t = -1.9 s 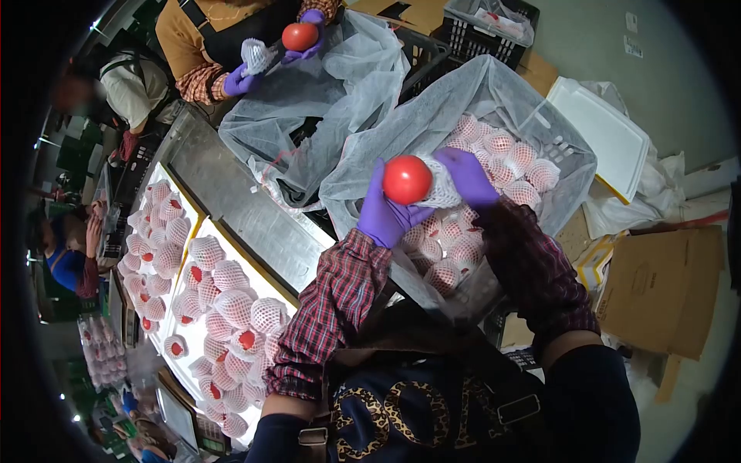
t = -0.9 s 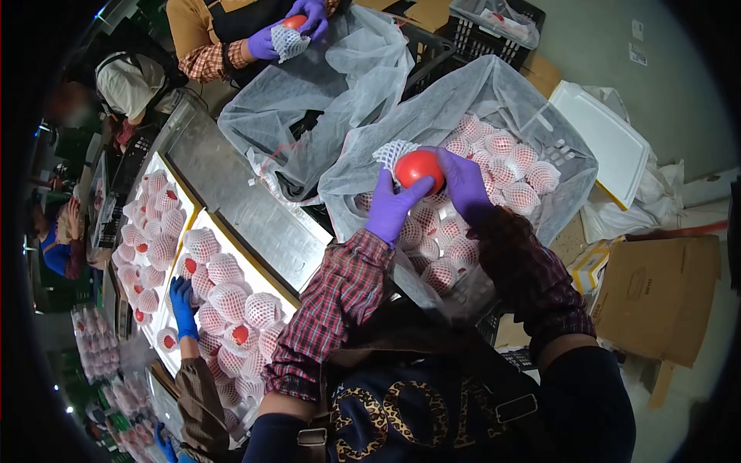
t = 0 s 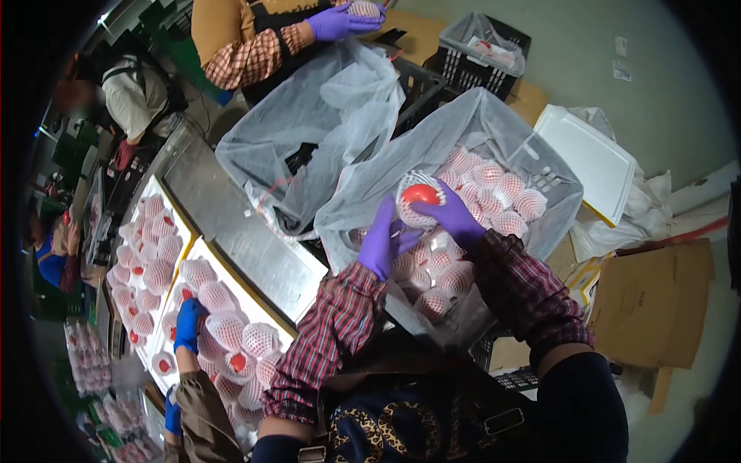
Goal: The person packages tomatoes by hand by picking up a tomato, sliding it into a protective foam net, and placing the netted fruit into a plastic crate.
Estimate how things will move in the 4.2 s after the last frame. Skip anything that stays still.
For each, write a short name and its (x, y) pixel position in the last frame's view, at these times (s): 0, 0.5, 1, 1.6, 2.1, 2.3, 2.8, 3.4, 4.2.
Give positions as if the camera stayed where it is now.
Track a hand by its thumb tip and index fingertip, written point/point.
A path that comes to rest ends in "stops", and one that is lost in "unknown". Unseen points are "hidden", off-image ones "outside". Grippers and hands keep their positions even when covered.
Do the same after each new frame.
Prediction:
red tomato: (420, 199) (521, 33) hidden hidden hidden hidden hidden hidden hidden
white foam net sleeve: (419, 197) (521, 32) hidden hidden hidden hidden hidden hidden hidden
red tomato: hidden hidden (447, 233) (410, 215) (410, 197) (425, 190) (408, 199) (408, 213) (409, 209)
white foam net sleeve: hidden hidden (446, 232) (429, 205) (401, 233) (383, 203) (409, 229) (420, 226) (410, 204)
left hand: (389, 204)/(396, 202) (377, 201)/(390, 201) (385, 204)/(390, 203) (384, 212)/(406, 201) (384, 197)/(404, 196) (399, 204)/(395, 196) (395, 202)/(403, 193) (386, 203)/(406, 197) (406, 206)/(409, 203)
right hand: (419, 207)/(418, 183) (512, 42)/(500, 49) (446, 251)/(443, 221) (425, 204)/(419, 190) (411, 212)/(410, 176) (440, 171)/(419, 189) (413, 203)/(413, 177) (427, 189)/(415, 190) (406, 231)/(404, 192)

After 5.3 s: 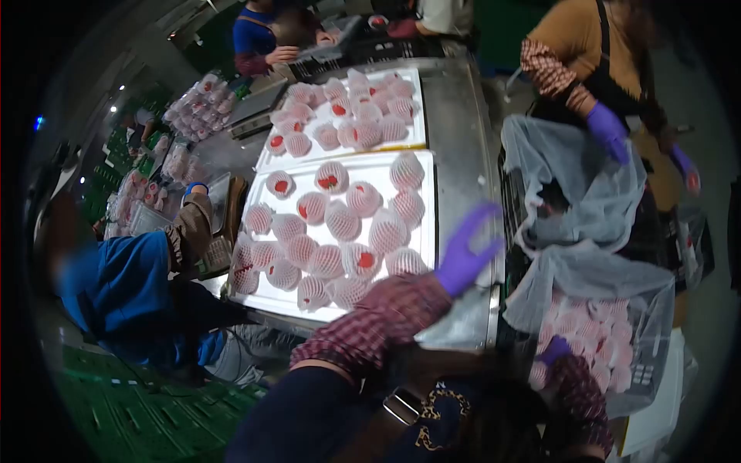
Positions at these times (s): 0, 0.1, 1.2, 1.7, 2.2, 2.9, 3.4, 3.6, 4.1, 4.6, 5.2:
red tomato: hidden hidden (590, 299) (594, 296) (598, 292) (594, 297) (582, 297) (598, 305) (709, 255) hidden hidden
white foam net sleeve: hidden hidden (590, 299) (595, 299) (582, 308) (579, 311) (582, 297) (598, 305) (709, 255) hidden hidden
white foam net sleeve: hidden hidden hidden hidden hidden hidden hidden hidden hidden (597, 310) (605, 295)
left hand: (499, 243)/(493, 212) (578, 291)/(584, 265) (590, 279)/(586, 279) (599, 289)/(597, 286) (604, 283)/(606, 290) (602, 294)/(603, 294) (596, 299)/(591, 292) (588, 286)/(583, 289) (586, 279)/(583, 283) (589, 289)/(587, 282) (600, 289)/(596, 285)
right hand: (533, 359)/(554, 341) (538, 358)/(557, 339) (609, 310)/(604, 312) (617, 311)/(612, 301) (612, 309)/(623, 297) (620, 306)/(609, 305) (596, 308)/(608, 298) (594, 317)/(606, 297) (647, 310)/(647, 310) (593, 305)/(599, 302) (612, 306)/(618, 295)

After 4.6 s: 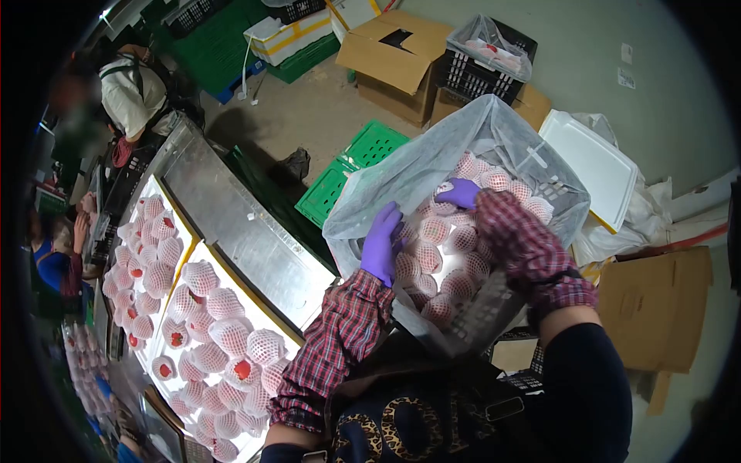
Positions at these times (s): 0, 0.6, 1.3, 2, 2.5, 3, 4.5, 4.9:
red tomato: (446, 197) (413, 220) (422, 210) (411, 204) (411, 210) (416, 225) hidden hidden
white foam net sleeve: (446, 197) (414, 205) (399, 232) (404, 228) (393, 217) (424, 223) hidden hidden
left hand: (397, 214)/(395, 204) (400, 210)/(402, 201) (387, 209)/(401, 207) (398, 211)/(402, 198) (410, 217)/(406, 198) (417, 229)/(405, 207) (409, 230)/(381, 192) (387, 208)/(400, 202)
right hand: (436, 200)/(443, 187) (429, 209)/(427, 191) (425, 218)/(422, 188) (429, 207)/(431, 191) (434, 204)/(429, 197) (452, 193)/(449, 191) (442, 200)/(428, 196) (412, 221)/(416, 191)

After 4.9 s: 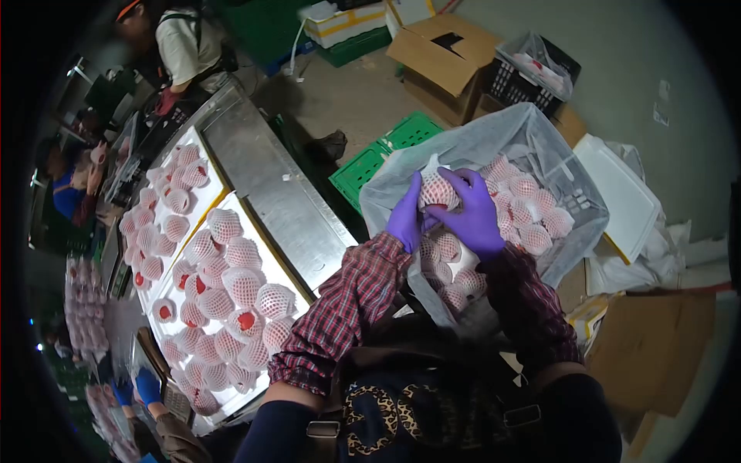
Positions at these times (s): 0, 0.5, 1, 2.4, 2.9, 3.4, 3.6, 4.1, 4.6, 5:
red tomato: (438, 191) (441, 200) (467, 181) (292, 195) hidden hidden hidden hidden hidden hidden
white foam net sleeve: (438, 188) (461, 208) (424, 191) (294, 191) hidden hidden hidden hidden hidden hidden
red tomato: hidden hidden hidden hidden hidden (452, 198) (450, 189) (441, 184) (440, 189) (448, 187)
white foam net sleeve: hidden hidden hidden hidden hidden (452, 197) (449, 188) (439, 183) (440, 189) (446, 184)
left hand: (423, 182)/(435, 181) (416, 181)/(444, 186) (424, 186)/(424, 187) (307, 209)/(271, 177) (186, 305)/(159, 309) (412, 207)/(402, 177) (444, 192)/(435, 169) (439, 188)/(436, 175) stops
right hand: (446, 194)/(453, 168) (456, 203)/(454, 188) (485, 168)/(468, 162) (450, 259)/(455, 240) (436, 264)/(436, 238) (461, 190)/(458, 181) (468, 184)/(461, 184) (448, 194)/(461, 167) (458, 189)/(455, 176) (471, 178)/(464, 180)

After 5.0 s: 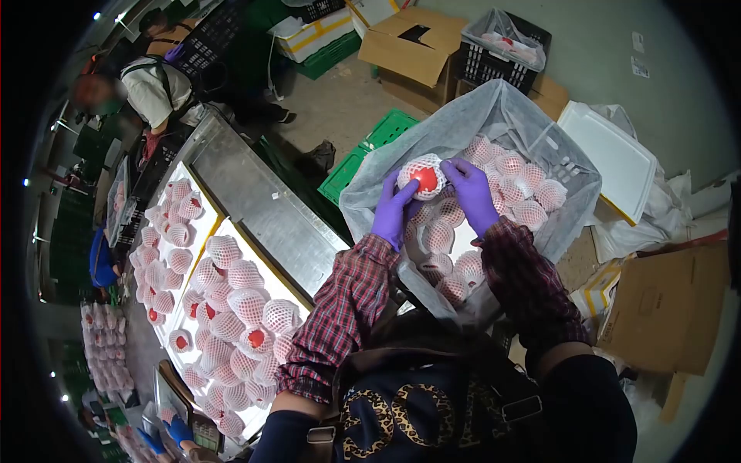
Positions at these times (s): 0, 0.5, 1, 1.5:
white foam net sleeve: (421, 176) (440, 183) (422, 215) (406, 176)
left hand: (415, 183)/(406, 169) (393, 175)/(421, 171) (403, 181)/(420, 184) (437, 198)/(418, 174)
right hand: (444, 165)/(439, 168) (455, 161)/(442, 165) (428, 201)/(432, 156) (449, 162)/(434, 185)

